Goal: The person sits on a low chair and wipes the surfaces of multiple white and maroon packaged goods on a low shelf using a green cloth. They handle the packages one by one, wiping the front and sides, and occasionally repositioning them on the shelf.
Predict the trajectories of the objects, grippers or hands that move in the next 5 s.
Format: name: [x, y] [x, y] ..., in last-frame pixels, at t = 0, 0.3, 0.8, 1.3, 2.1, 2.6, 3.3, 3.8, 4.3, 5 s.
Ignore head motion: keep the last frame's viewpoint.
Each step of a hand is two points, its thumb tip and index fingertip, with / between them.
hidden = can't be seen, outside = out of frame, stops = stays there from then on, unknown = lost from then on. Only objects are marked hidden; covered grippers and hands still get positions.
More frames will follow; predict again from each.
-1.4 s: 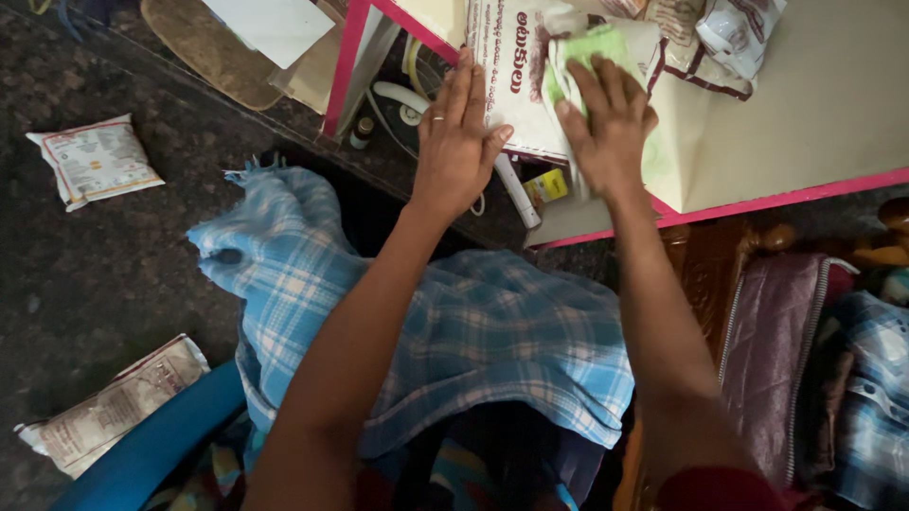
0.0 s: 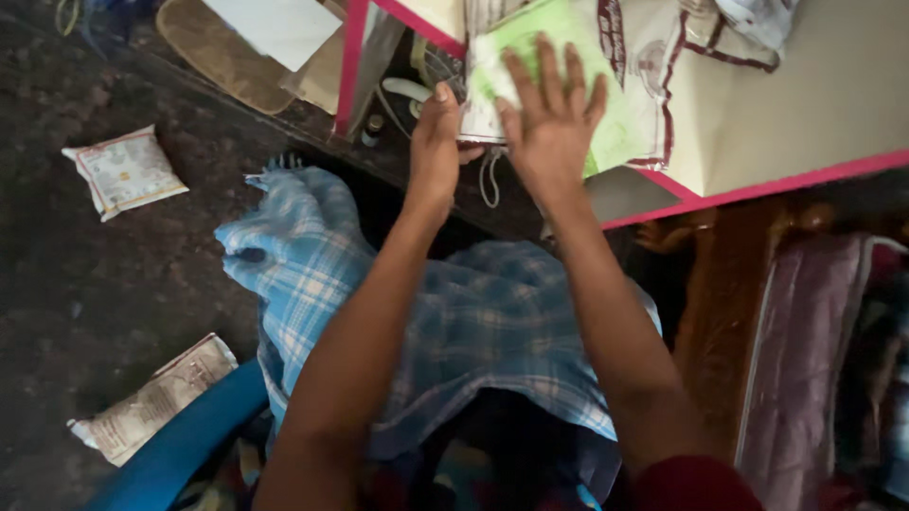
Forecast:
green cloth: [557, 82] [635, 115] [635, 123] [633, 111] [626, 112] [701, 151] [672, 164] [671, 164] [673, 163] [613, 118]
large white and maroon food packet: [571, 74] [557, 58] [541, 64] [512, 60] [517, 55] [530, 55] [540, 39] [541, 46] [491, 60] [510, 54]
left hand: [442, 94]/[464, 93] [461, 90]/[453, 85] [445, 73]/[445, 99] [412, 59]/[407, 71] [517, 157]/[532, 88] [505, 121]/[546, 67] [606, 49]/[629, 13] outside [490, 80]/[476, 62] [468, 113]/[485, 125]
right hand: [498, 95]/[510, 54] [606, 116]/[628, 82] [596, 130]/[615, 93] [593, 108]/[609, 74] [604, 91]/[617, 61] [741, 139]/[731, 133] [715, 159]/[705, 154] [715, 158]/[708, 153] [719, 154]/[711, 149] [607, 132]/[641, 88]

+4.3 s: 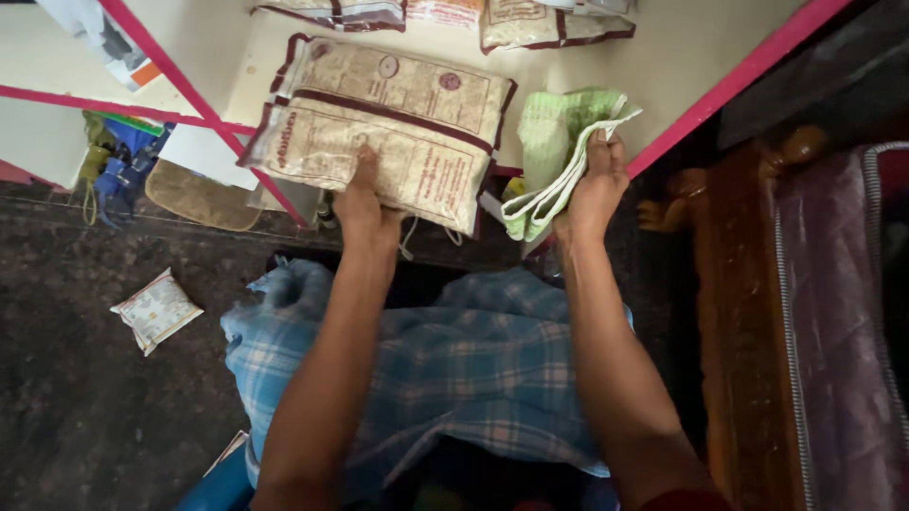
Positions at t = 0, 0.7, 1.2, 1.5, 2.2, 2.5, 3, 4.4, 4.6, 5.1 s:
green cloth: [561, 159] [465, 150] [444, 137] [411, 138] [334, 138] [356, 98] [362, 151] [509, 150] [523, 151] [541, 147]
left hand: [368, 155]/[360, 142] [355, 191]/[388, 190] [275, 170]/[283, 170] [273, 173]/[286, 184] [292, 188]/[299, 178] [291, 184]/[303, 177] [295, 181]/[307, 183] [463, 259]/[475, 229] [469, 266]/[475, 244] [345, 196]/[349, 203]
right hand: [599, 134]/[589, 133] [466, 163]/[477, 116] [398, 151]/[415, 102] [352, 159]/[362, 107] [288, 183]/[270, 147] [289, 118]/[290, 77] [325, 185]/[303, 139] [516, 147]/[524, 116] [530, 140]/[546, 116] [559, 140]/[565, 126]

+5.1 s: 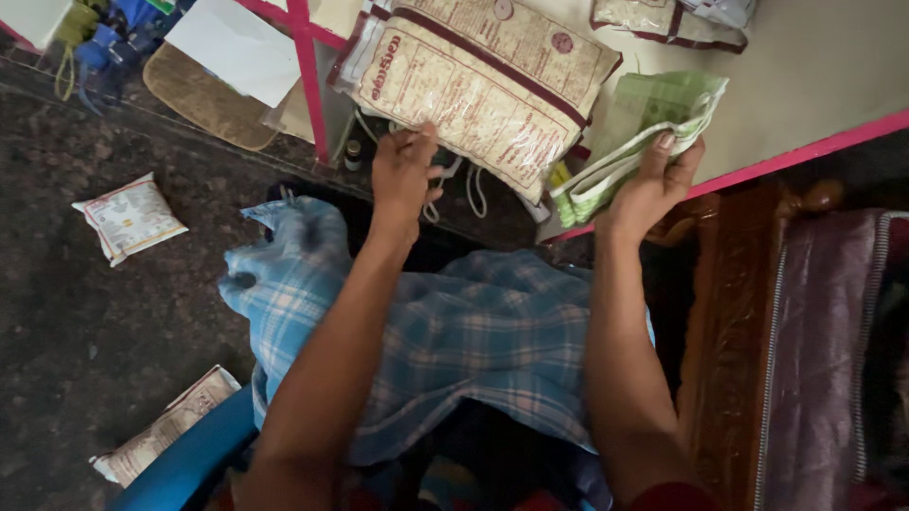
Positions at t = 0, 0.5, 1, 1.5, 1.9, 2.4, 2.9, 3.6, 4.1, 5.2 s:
green cloth: [642, 136] [634, 142] [634, 138] [576, 130] [578, 130] [586, 129] [626, 123] [622, 121] [528, 120] [547, 101]
large white and maroon food packet: [476, 82] [477, 83] [473, 83] [458, 73] [460, 74] [457, 74] [457, 80] [459, 80] stops
left hand: [430, 129]/[419, 138] [465, 132]/[466, 144] [461, 131]/[456, 150] [506, 165]/[496, 154] [510, 173]/[500, 170] [507, 169]/[503, 178] [481, 150]/[492, 167] [472, 149]/[480, 160] [463, 153]/[477, 157] [386, 121]/[403, 116]
right hand: [665, 135]/[673, 122] [656, 137]/[665, 123] [646, 134]/[666, 113] [591, 119]/[596, 100] [595, 119]/[593, 104] [604, 118]/[604, 103] [645, 124]/[654, 108] [644, 116]/[641, 107] [478, 141]/[489, 106] [515, 95]/[532, 61]

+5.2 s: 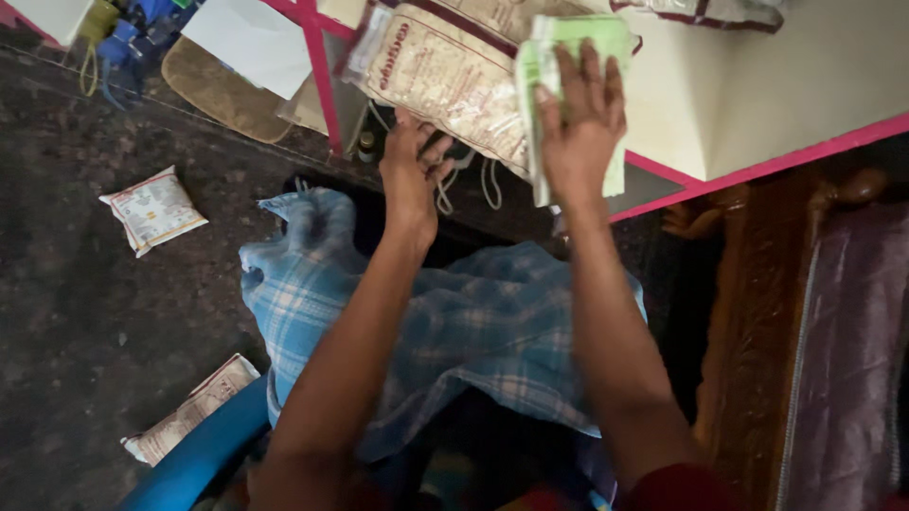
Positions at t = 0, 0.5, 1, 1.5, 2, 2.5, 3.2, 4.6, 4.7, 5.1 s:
green cloth: [572, 97] [508, 65] [496, 19] [527, 113] [603, 132] [663, 152] [645, 183] [596, 107] [574, 118] [596, 107]
large white and maroon food packet: [486, 71] [496, 62] [497, 63] [498, 63] [497, 76] [497, 80] [494, 75] [511, 60] [511, 55] [513, 51]
left hand: [403, 118]/[421, 111] [394, 115]/[424, 112] [385, 114]/[430, 111] [369, 119]/[422, 115] [436, 123]/[450, 125] [476, 128]/[486, 135] [527, 157]/[528, 151] [501, 152]/[480, 95] [496, 156]/[480, 89] [495, 174]/[490, 100]
right hand: [538, 90]/[557, 54] [443, 68]/[448, 24] [407, 21]/outside [479, 131]/[481, 85] [614, 136]/[632, 104] [684, 148]/[709, 124] [672, 181]/[674, 166] [577, 135]/[626, 93] [542, 145]/[577, 94] [558, 132]/[602, 79]

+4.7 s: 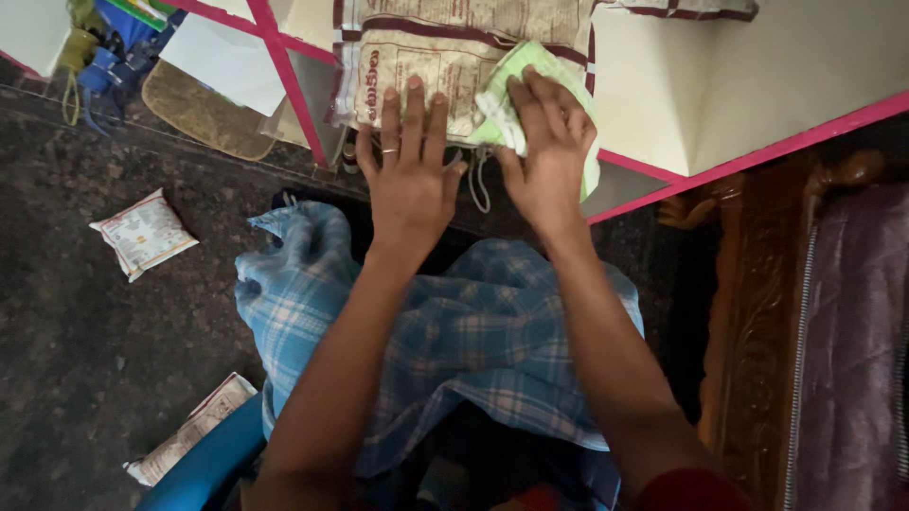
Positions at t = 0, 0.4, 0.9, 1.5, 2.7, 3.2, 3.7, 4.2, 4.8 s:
green cloth: [537, 114] [556, 100] [543, 119] [535, 121] [524, 49] [527, 23] [537, 18] [497, 90] outside
large white and maroon food packet: [463, 60] [466, 56] [453, 47] [449, 44] [450, 39] [450, 42] [448, 41] [442, 54] [438, 45]
left hand: [463, 160]/[437, 96] [466, 177]/[448, 105] [426, 92]/[399, 38] [512, 64]/[505, 20] outside [451, 8]/outside [458, 6]/outside [368, 29]/outside [365, 108]/[332, 72]
right hand: [510, 144]/[536, 89] [523, 129]/[558, 73] [541, 168]/[544, 102] [525, 158]/[529, 99] [497, 93]/[517, 42] [485, 10]/outside [495, 2]/outside [439, 114]/[442, 54] outside

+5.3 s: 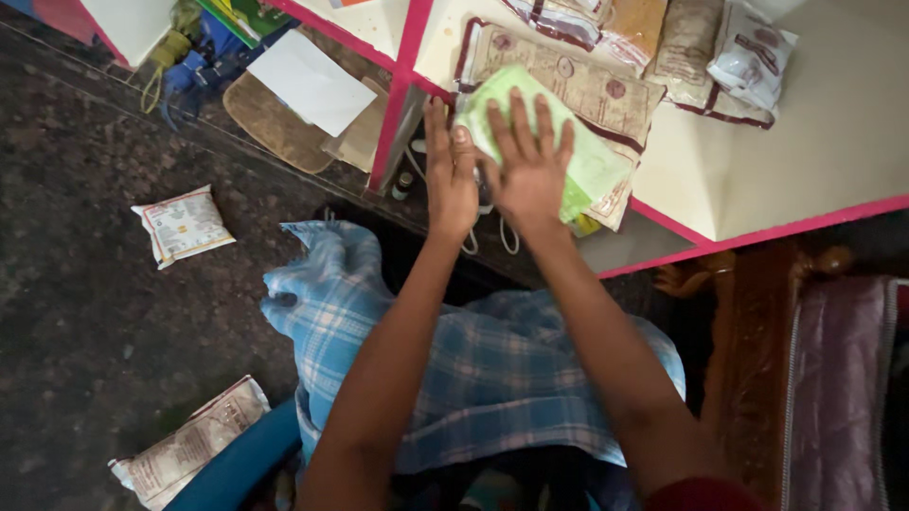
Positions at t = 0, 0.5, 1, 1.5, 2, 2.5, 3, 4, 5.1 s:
green cloth: [537, 139] [614, 135] [571, 78] [602, 131] [588, 182] [625, 220] [620, 225] [653, 236] [673, 237]
large white and maroon food packet: [554, 121] [556, 118] [553, 115] [550, 119] [554, 117] [555, 125] [542, 119] [547, 121] [602, 120]
left hand: [463, 129]/[438, 98] [513, 195]/[508, 130] [516, 196]/[503, 133] [506, 163]/[490, 117] [505, 162]/[483, 118] [549, 216]/[558, 144] [557, 195]/[612, 168] [560, 188]/[619, 162] [518, 124]/[528, 114]
right hand: [484, 147]/[498, 102] [587, 112]/[611, 87] [511, 54]/[528, 37] [569, 109]/[597, 81] [562, 198]/[553, 152] [637, 223]/[655, 196] [627, 226]/[647, 200] [665, 223]/[664, 214] [697, 229]/[700, 215]

